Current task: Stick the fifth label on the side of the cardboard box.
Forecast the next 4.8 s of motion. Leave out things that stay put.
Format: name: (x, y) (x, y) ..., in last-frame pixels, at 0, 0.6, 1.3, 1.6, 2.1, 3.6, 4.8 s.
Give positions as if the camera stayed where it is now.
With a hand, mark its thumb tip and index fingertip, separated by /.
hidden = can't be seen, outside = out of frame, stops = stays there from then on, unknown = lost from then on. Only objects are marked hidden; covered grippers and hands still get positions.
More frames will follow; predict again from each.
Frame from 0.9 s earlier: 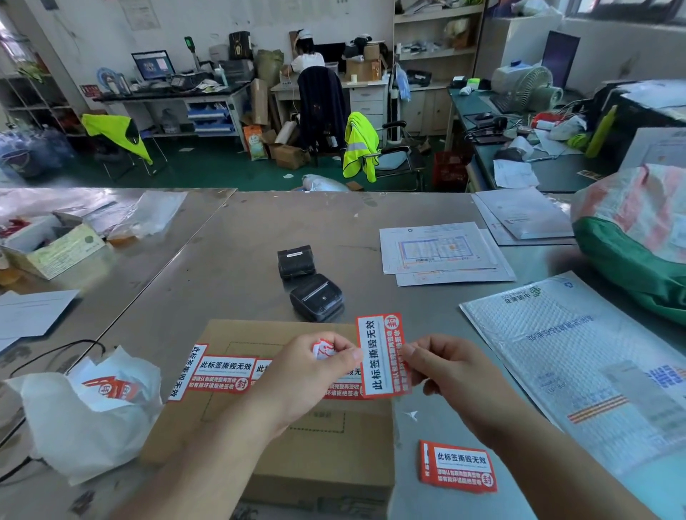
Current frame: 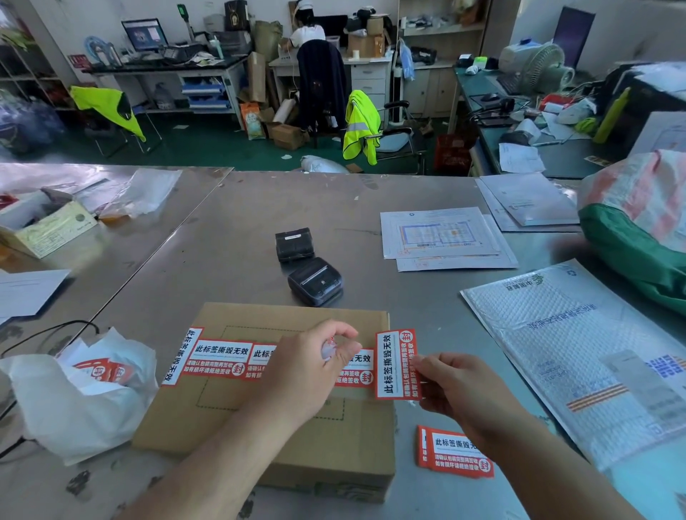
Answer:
red and white seal label: (398, 365) (394, 366) (396, 368) (396, 369) (397, 372) (386, 373) (384, 379)
folded white backing paper: (328, 350) hidden hidden hidden hidden hidden (337, 372)
left hand: (360, 342)/(356, 337) (381, 367)/(376, 333) (382, 369)/(376, 335) (382, 370)/(377, 337) (382, 372)/(377, 337) (387, 384)/(387, 336) (379, 375)/(363, 332)
right hand: (413, 357)/(403, 378) (410, 362)/(401, 378) (412, 364)/(402, 379) (412, 365)/(402, 378) (413, 370)/(403, 383) (390, 398)/(391, 407) (377, 337)/(393, 358)

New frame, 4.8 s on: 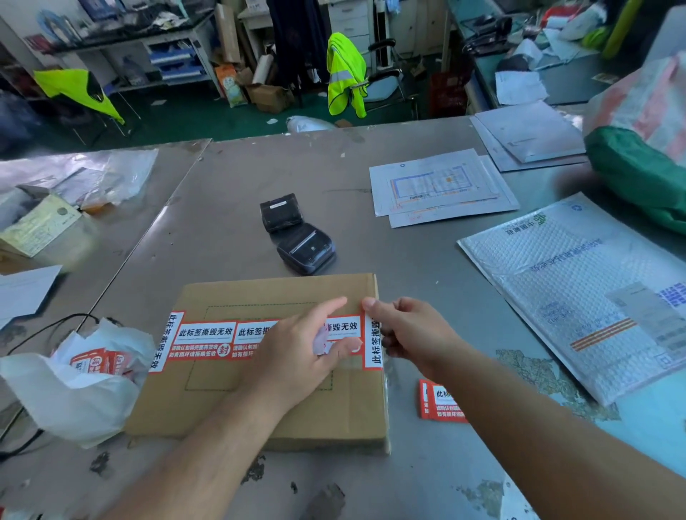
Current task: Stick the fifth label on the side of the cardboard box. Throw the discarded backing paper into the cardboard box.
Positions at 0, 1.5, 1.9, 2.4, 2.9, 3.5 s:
folded white backing paper: (320, 340) (286, 309) (216, 311) (147, 322) (47, 350) outside
left hand: (363, 338)/(346, 296) (315, 293)/(320, 302) (213, 289)/(243, 273) (151, 300)/(168, 300) (65, 355)/(61, 331) outside
right hand: (362, 299)/(382, 319) (376, 295)/(391, 318) (323, 276)/(329, 300) (241, 288)/(240, 308) (141, 320)/(141, 332) outside

